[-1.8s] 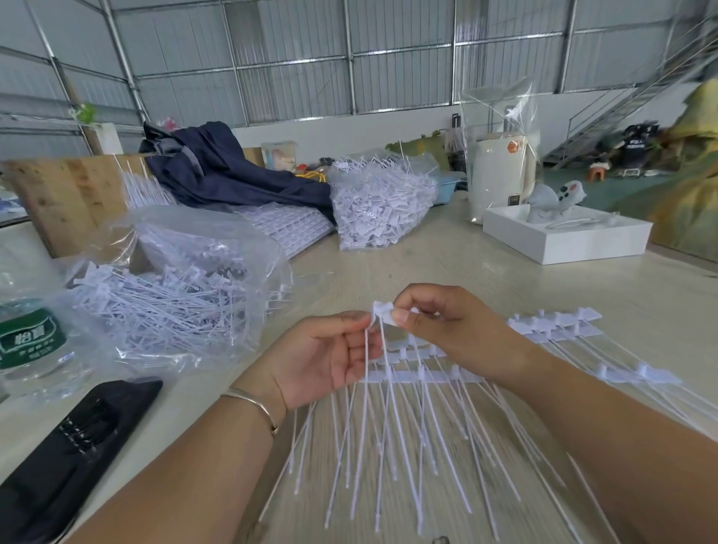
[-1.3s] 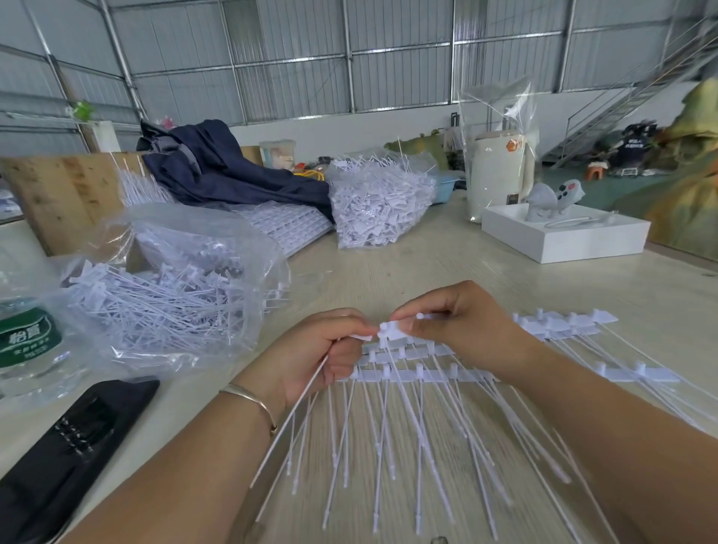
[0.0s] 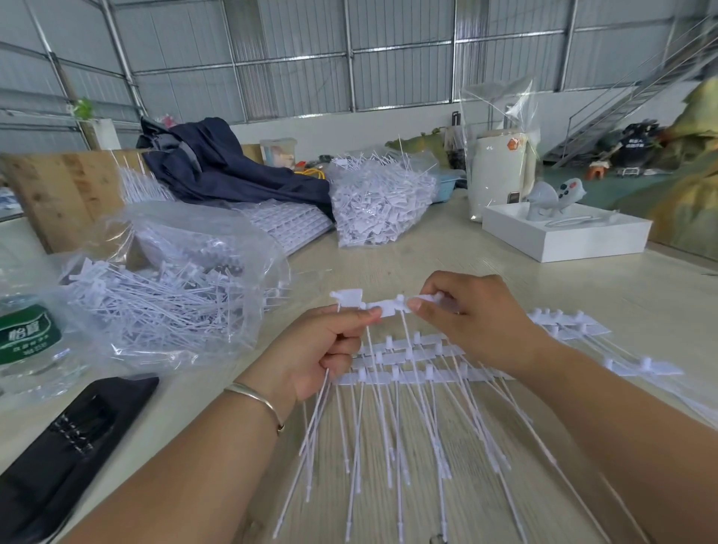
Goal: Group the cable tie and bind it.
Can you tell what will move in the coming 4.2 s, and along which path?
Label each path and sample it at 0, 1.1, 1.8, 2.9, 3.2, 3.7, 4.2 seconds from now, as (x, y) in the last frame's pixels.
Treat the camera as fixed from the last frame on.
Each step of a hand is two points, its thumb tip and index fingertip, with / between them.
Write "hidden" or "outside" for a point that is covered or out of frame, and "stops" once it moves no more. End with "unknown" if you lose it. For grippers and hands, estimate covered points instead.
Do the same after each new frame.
bundle of white cable ties: (339, 320) (349, 325) (335, 322) (337, 317) (328, 317) (330, 317) (356, 323)
left hand: (385, 317)/(375, 324) (382, 290)/(368, 312) (382, 321)/(360, 333) (384, 315)/(376, 323) (379, 314)/(354, 314) (375, 309)/(348, 316) (406, 317)/(386, 318)
right hand: (408, 296)/(427, 309) (404, 284)/(435, 309) (400, 307)/(408, 307) (404, 300)/(415, 303) (412, 293)/(430, 305) (403, 297)/(418, 311) (407, 291)/(412, 309)

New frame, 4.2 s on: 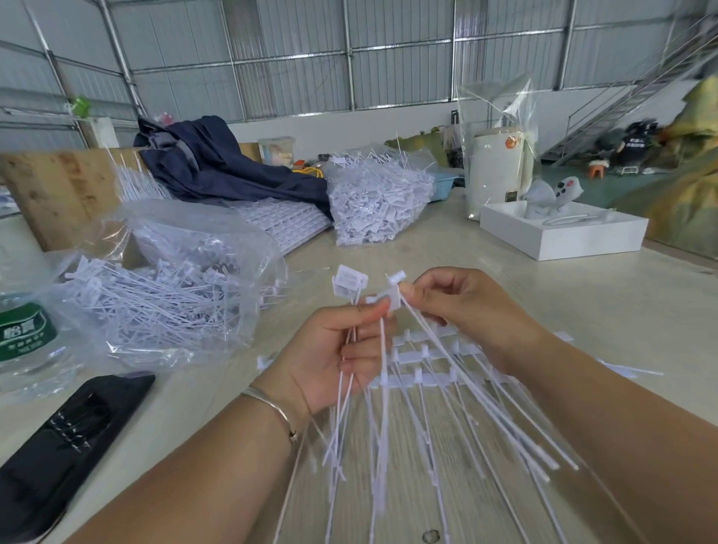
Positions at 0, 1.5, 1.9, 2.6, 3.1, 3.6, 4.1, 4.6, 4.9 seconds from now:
white cable tie strip: (435, 337) (438, 302) (433, 294) (429, 336) (428, 337) (447, 327) (431, 327) stops
bundle of white cable ties: (350, 320) (337, 315) (319, 316) (334, 316) (339, 322) (326, 322) (321, 322) (332, 323) (334, 322)
left hand: (399, 314)/(381, 316) (387, 318)/(382, 321) (369, 310)/(350, 310) (385, 307)/(357, 315) (392, 301)/(384, 311) (364, 293)/(365, 305) (363, 286)/(340, 303) (370, 278)/(372, 320) (389, 318)/(375, 328)
right hand: (400, 288)/(407, 306) (421, 311)/(429, 303) (404, 289)/(427, 291) (403, 294)/(413, 318) (397, 289)/(407, 317) (410, 272)/(435, 295) (398, 298)/(411, 303) (402, 301)/(412, 308) (410, 300)/(413, 309)

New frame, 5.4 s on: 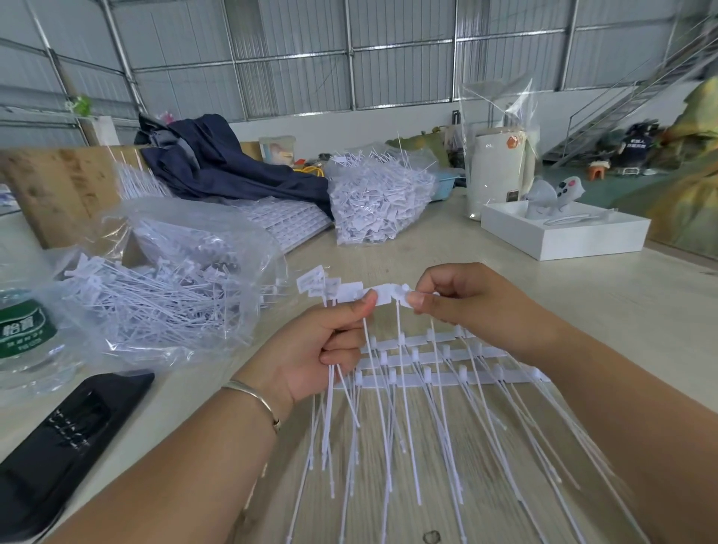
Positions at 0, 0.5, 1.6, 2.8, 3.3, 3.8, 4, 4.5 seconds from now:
white cable tie strip: (433, 330) (426, 332) (439, 325) (441, 328) (435, 330) (434, 326) (432, 327) (419, 322)
bundle of white cable ties: (332, 320) (346, 328) (344, 331) (337, 323) (350, 327) (337, 326) stops
left hand: (378, 301)/(361, 308) (399, 296)/(390, 314) (381, 305)/(386, 321) (386, 312)/(354, 309) (399, 302)/(394, 302) (382, 310)/(356, 307) (370, 277)/(367, 307) (392, 303)/(355, 310)
right hand: (405, 292)/(420, 311) (400, 292)/(411, 313) (428, 295)/(425, 304) (409, 300)/(447, 311) (402, 282)/(423, 311) (424, 297)/(428, 301) (423, 297)/(426, 301) (417, 290)/(424, 294)

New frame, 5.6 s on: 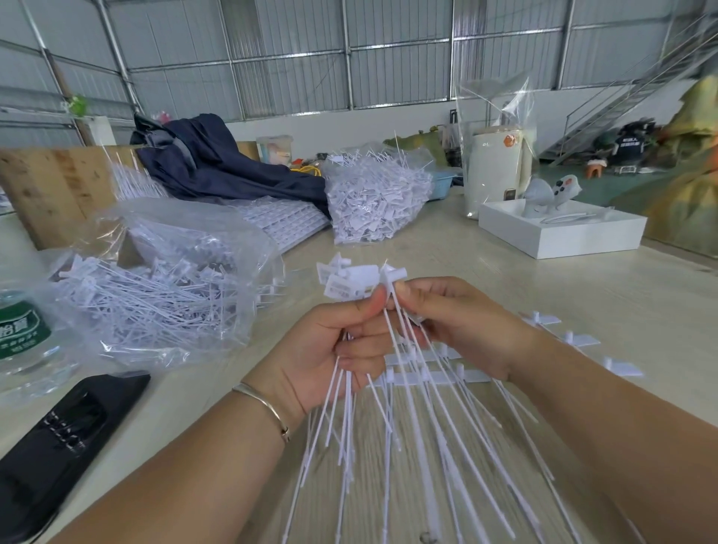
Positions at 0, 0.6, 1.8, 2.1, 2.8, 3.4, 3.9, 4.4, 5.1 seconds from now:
white cable tie strip: (413, 334) (434, 326) (405, 314) (404, 312) (397, 315) (435, 336) (428, 318) (403, 318) (405, 315)
bundle of white cable ties: (347, 325) (345, 328) (331, 325) (331, 325) (339, 326) (347, 331) stops
left hand: (402, 295)/(417, 302) (400, 316)/(381, 323) (383, 294)/(355, 309) (379, 286)/(347, 303) (387, 285)/(372, 301) (405, 332)/(378, 334) (379, 308)/(366, 316) (388, 299)/(379, 312) (405, 321)/(398, 322)
right hand: (389, 288)/(377, 310) (402, 284)/(425, 310) (420, 292)/(418, 288) (411, 287)/(417, 286) (396, 293)/(406, 293) (431, 307)/(414, 311) (415, 306)/(420, 306) (419, 321)/(400, 313) (411, 321)/(418, 314)

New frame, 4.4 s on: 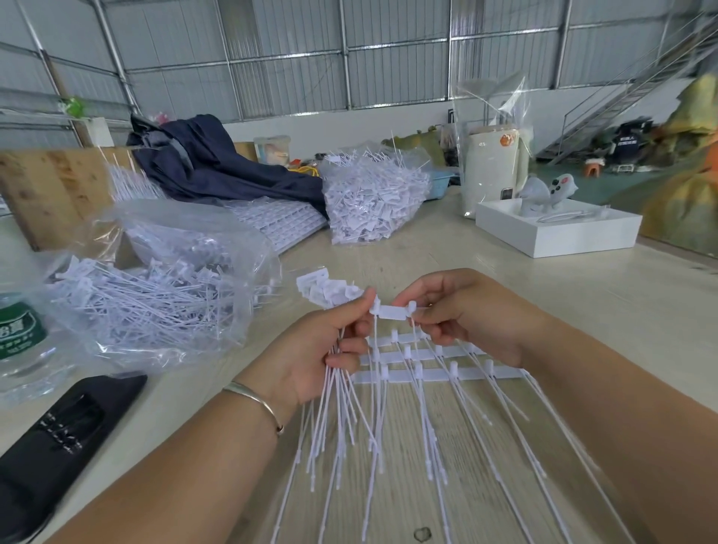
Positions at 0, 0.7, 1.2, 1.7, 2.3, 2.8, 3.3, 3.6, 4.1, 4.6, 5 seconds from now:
white cable tie strip: (398, 317) (399, 314) (401, 304) (407, 314) (418, 309) (395, 298) hidden hidden hidden hidden hidden
bundle of white cable ties: (338, 334) (339, 331) (342, 329) (340, 333) (341, 335) (353, 335) (315, 313) (314, 304) (336, 306) (321, 295) (314, 242)
left hand: (382, 298)/(374, 312) (398, 320)/(392, 321) (383, 300)/(367, 310) (393, 315)/(367, 324) (392, 306)/(365, 314) (384, 292)/(408, 315) (325, 250)/(309, 299) (298, 246)/(318, 299) (335, 246)/(345, 308) (341, 255)/(350, 304) (340, 278)/(365, 302)
right hand: (414, 320)/(395, 313) (404, 320)/(412, 313) (406, 293)/(407, 286) (414, 296)/(395, 299) (420, 289)/(409, 278) (414, 290)/(424, 281) (355, 319)/(337, 345) (340, 361)/(329, 368) (346, 375)/(336, 378) (364, 319)/(377, 349) (357, 272)/(380, 305)

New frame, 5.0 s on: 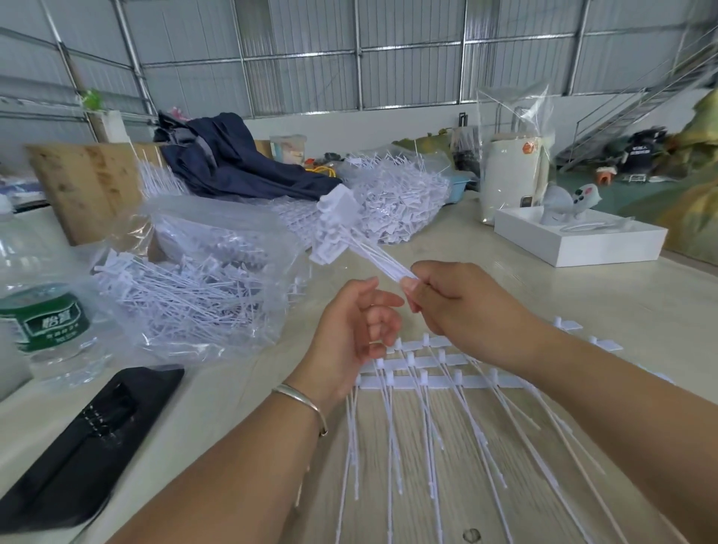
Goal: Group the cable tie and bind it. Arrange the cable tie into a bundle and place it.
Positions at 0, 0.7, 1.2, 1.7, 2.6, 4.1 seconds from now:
bundle of white cable ties: (365, 247) (163, 293) hidden hidden hidden hidden
white cable tie strip: (438, 341) (438, 341) (438, 341) (437, 339) (445, 329) (477, 355)
right hand: (402, 277)/(424, 310) (204, 279)/(217, 271) (427, 310)/(415, 304) (439, 353)/(435, 333) (451, 324)/(438, 297) (479, 335)/(528, 347)

